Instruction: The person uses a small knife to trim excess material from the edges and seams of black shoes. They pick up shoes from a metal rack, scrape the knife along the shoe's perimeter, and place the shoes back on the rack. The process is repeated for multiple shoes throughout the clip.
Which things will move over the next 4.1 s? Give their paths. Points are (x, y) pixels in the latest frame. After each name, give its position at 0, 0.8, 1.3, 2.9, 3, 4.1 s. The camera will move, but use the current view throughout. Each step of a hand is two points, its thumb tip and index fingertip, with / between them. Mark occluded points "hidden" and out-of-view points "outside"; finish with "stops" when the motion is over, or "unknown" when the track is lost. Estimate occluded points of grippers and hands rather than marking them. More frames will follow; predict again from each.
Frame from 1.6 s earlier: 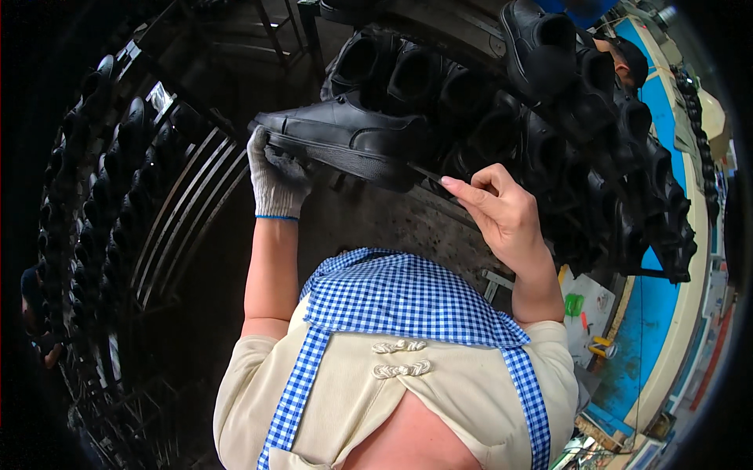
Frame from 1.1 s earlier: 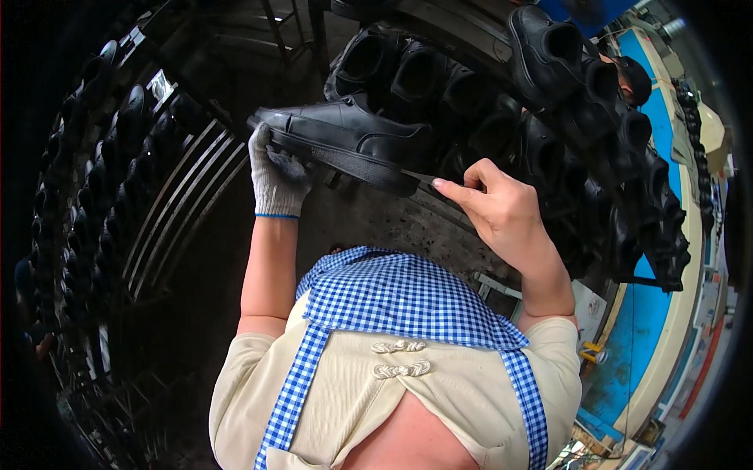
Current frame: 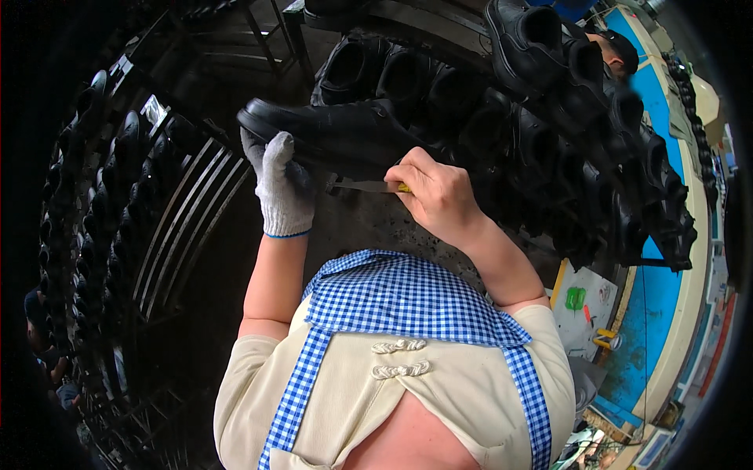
small knife with yellow handle: (379, 187) (461, 238) hidden (429, 187) (420, 191) (400, 178)
black shoe: (335, 136) (423, 110) (530, 44) (350, 192) (347, 190) (245, 149)
left hand: (276, 133)/(277, 113) (289, 93)/(313, 61) (407, 148)/(408, 114) (333, 200)/(338, 182) (338, 200)/(339, 182) (267, 175)/(255, 151)
right hand: (393, 184)/(395, 177) (458, 230)/(473, 165) (439, 95)/(464, 74) (387, 219)/(374, 162) (378, 216)/(369, 163) (377, 196)/(375, 168)

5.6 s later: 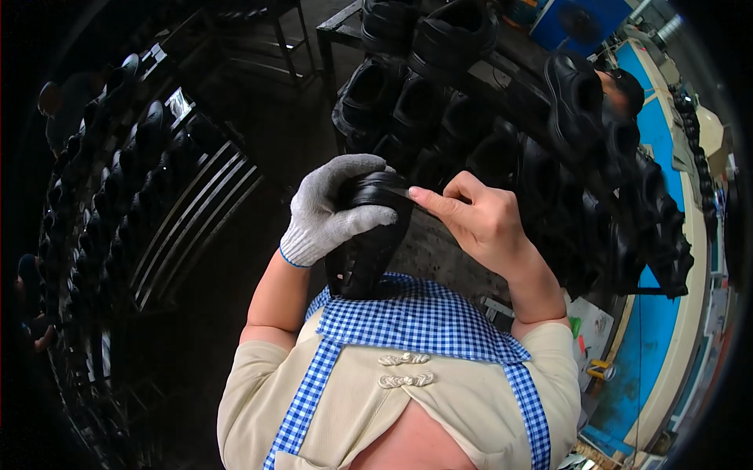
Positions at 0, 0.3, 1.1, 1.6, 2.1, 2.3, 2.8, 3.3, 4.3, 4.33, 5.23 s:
small knife with yellow handle: (412, 194) (420, 195) (422, 178) (428, 158) (438, 163) (442, 166) (452, 172) (447, 156) (486, 176) (488, 177) (540, 205)
black shoe: (368, 233) (370, 232) (370, 222) (382, 217) (384, 163) (395, 156) (385, 210) (390, 214) (507, 79) (508, 70) (520, 71)
left hand: (395, 221)/(376, 165) (397, 221)/(378, 165) (395, 205)/(374, 152) (410, 202)/(394, 153) (361, 105)/(347, 73) (365, 91)/(352, 61) (414, 182)/(395, 131) (417, 187)/(396, 140) (448, 212)/(434, 139) (450, 212)/(436, 140) (600, 147)/(617, 116)
right hand: (433, 207)/(414, 191) (445, 206)/(427, 194) (447, 190)/(432, 177) (438, 177)/(436, 158) (421, 220)/(409, 209) (430, 214)/(415, 214) (470, 188)/(460, 170) (472, 177)/(456, 160) (519, 144)/(471, 135) (521, 131)/(471, 123) (529, 197)/(509, 191)

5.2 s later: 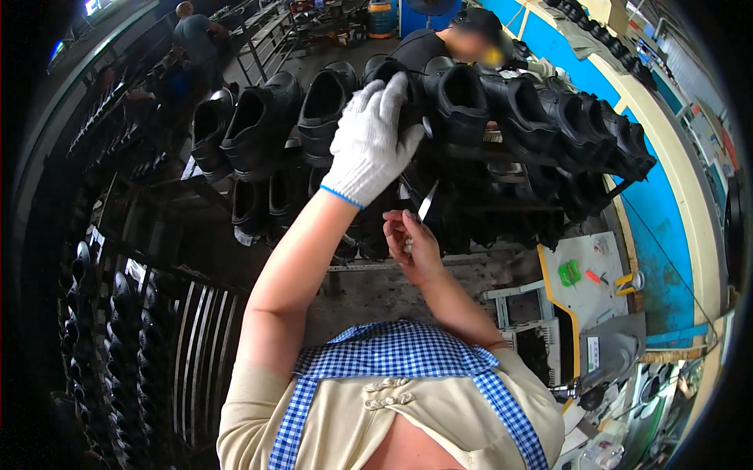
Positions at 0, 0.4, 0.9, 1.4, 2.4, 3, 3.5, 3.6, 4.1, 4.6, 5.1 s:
small knife with yellow handle: (424, 209) hidden hidden hidden (477, 253) (574, 296) (508, 247) (510, 249) (520, 255) (545, 263) hidden
black shoe: (391, 94) (408, 182) (390, 267) (387, 239) (394, 119) stops
black shoe: (459, 103) (459, 103) (459, 103) (459, 103) (456, 98) (520, 235) (453, 228) (452, 230) (461, 236) (492, 266) (516, 253)
left hand: (416, 126)/(409, 84) (433, 287)/(434, 266) (389, 250)/(359, 211) (355, 232)/(323, 192) (489, 176)/(489, 118) (516, 251)/(522, 218) (477, 246)/(480, 230) (482, 249)/(479, 230) (499, 256)/(495, 234) (515, 295)/(525, 277) (509, 349)/(536, 318)
right hand: (408, 210)/(386, 217) (439, 230)/(406, 226) (422, 278)/(407, 279) (435, 281)/(409, 280) (460, 251)/(446, 256) (522, 295)/(561, 249) (516, 276)/(516, 254) (516, 282)/(515, 258) (518, 288)/(525, 259) (529, 283)/(533, 262) (521, 312)/(509, 287)

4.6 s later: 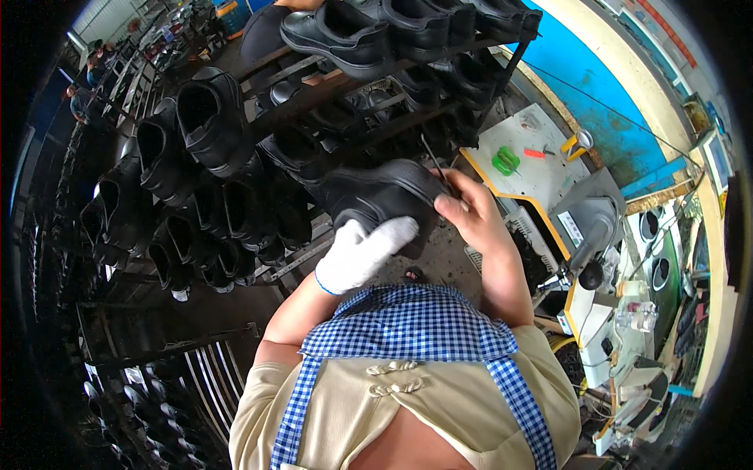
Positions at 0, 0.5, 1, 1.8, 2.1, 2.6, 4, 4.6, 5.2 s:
small knife with yellow handle: (440, 170) hidden hidden (417, 145) (542, 181) (455, 202) hidden hidden (496, 140)
black shoe: (382, 202) (401, 176) (346, 142) (275, 73) stops
black shoe: (338, 38) (338, 38) (338, 38) (335, 28) (467, 123) (409, 176) (416, 200) (336, 36) (348, 45)
black shoe: (406, 21) (406, 21) (406, 21) (406, 21) (406, 21) (406, 21) (406, 21) (406, 21) (438, 23)
left hand: (409, 227)/(416, 200) (423, 294)/(437, 246) (358, 197)/(310, 160) (391, 48)/(372, 25) (477, 169)/(477, 133) (423, 192)/(424, 168) (395, 186)/(362, 136) (400, 110)/(398, 71) (492, 63)/(473, 42)
right hand: (430, 202)/(429, 175) (447, 232)/(427, 210) (399, 171)/(374, 156) (398, 157)/(390, 153) (478, 197)/(537, 126) (455, 192)/(453, 179) (446, 233)/(429, 211) (401, 61)/(355, 68) (467, 143)/(482, 120)

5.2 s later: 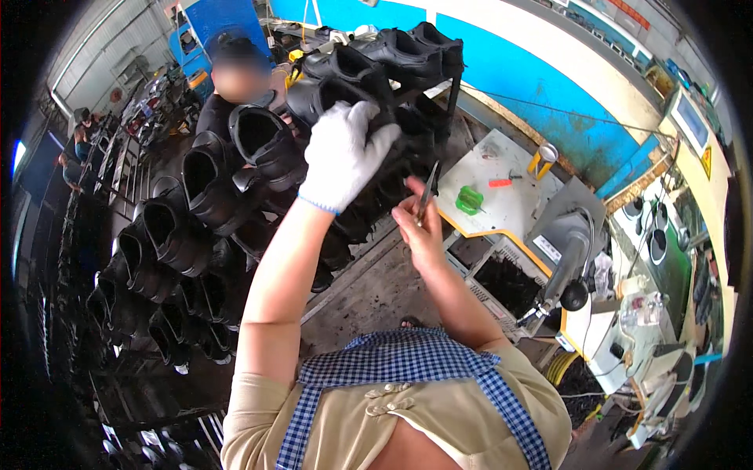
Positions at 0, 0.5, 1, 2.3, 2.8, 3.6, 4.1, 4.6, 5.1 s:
small knife with yellow handle: (425, 200) (450, 247) (431, 238) hidden hidden hidden (499, 198) (430, 240) (409, 249)
black shoe: (332, 106) (380, 239) (357, 263) (386, 269) (341, 115) (315, 109) stops
black shoe: (356, 73) (356, 73) (356, 73) (356, 73) (356, 73) (346, 60) (439, 194) (396, 237) (380, 239)
left hand: (391, 130)/(370, 113) (381, 252)/(391, 225) (377, 286)/(386, 263) (356, 261)/(336, 215) (357, 233)/(330, 196) (409, 92)/(398, 66) (419, 192)/(404, 161) (398, 256)/(382, 199) (377, 259)/(362, 210)
right hand: (393, 212)/(408, 182) (409, 257)/(420, 213) (395, 250)/(400, 248) (432, 272)/(403, 264) (398, 140)/(357, 158) (428, 162)/(415, 158) (445, 209)/(473, 160) (434, 247)/(430, 227) (414, 248)/(418, 240)

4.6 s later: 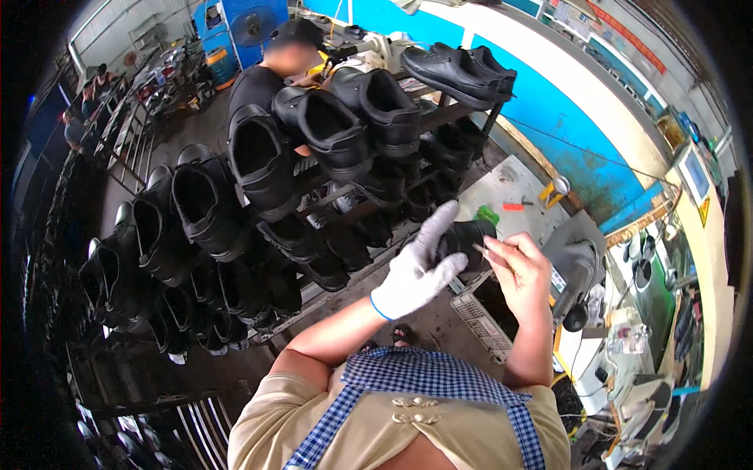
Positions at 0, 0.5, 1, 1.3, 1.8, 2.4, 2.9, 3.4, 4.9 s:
small knife with yellow handle: (486, 253) (460, 259) (502, 274) (497, 282) (469, 270) (530, 283) (512, 287) (488, 293) (481, 277)
black shoe: (462, 247) (441, 247) (458, 258) (476, 263) (456, 246) (479, 248) (476, 254) (435, 286) (438, 301)
left hand: (463, 264)/(448, 209) (437, 266)/(423, 217) (457, 283)/(453, 235) (465, 275)/(452, 225) (466, 280)/(467, 239) (471, 267)/(466, 220) (470, 243)/(451, 194) (459, 282)/(463, 236) (463, 299)/(463, 249)
right hand: (488, 260)/(489, 241) (463, 259)/(471, 251) (490, 282)/(500, 259) (494, 287)/(501, 266) (486, 283)/(495, 274) (510, 291)/(504, 284) (524, 305)/(490, 278) (482, 277)/(481, 260) (491, 294)/(489, 274)

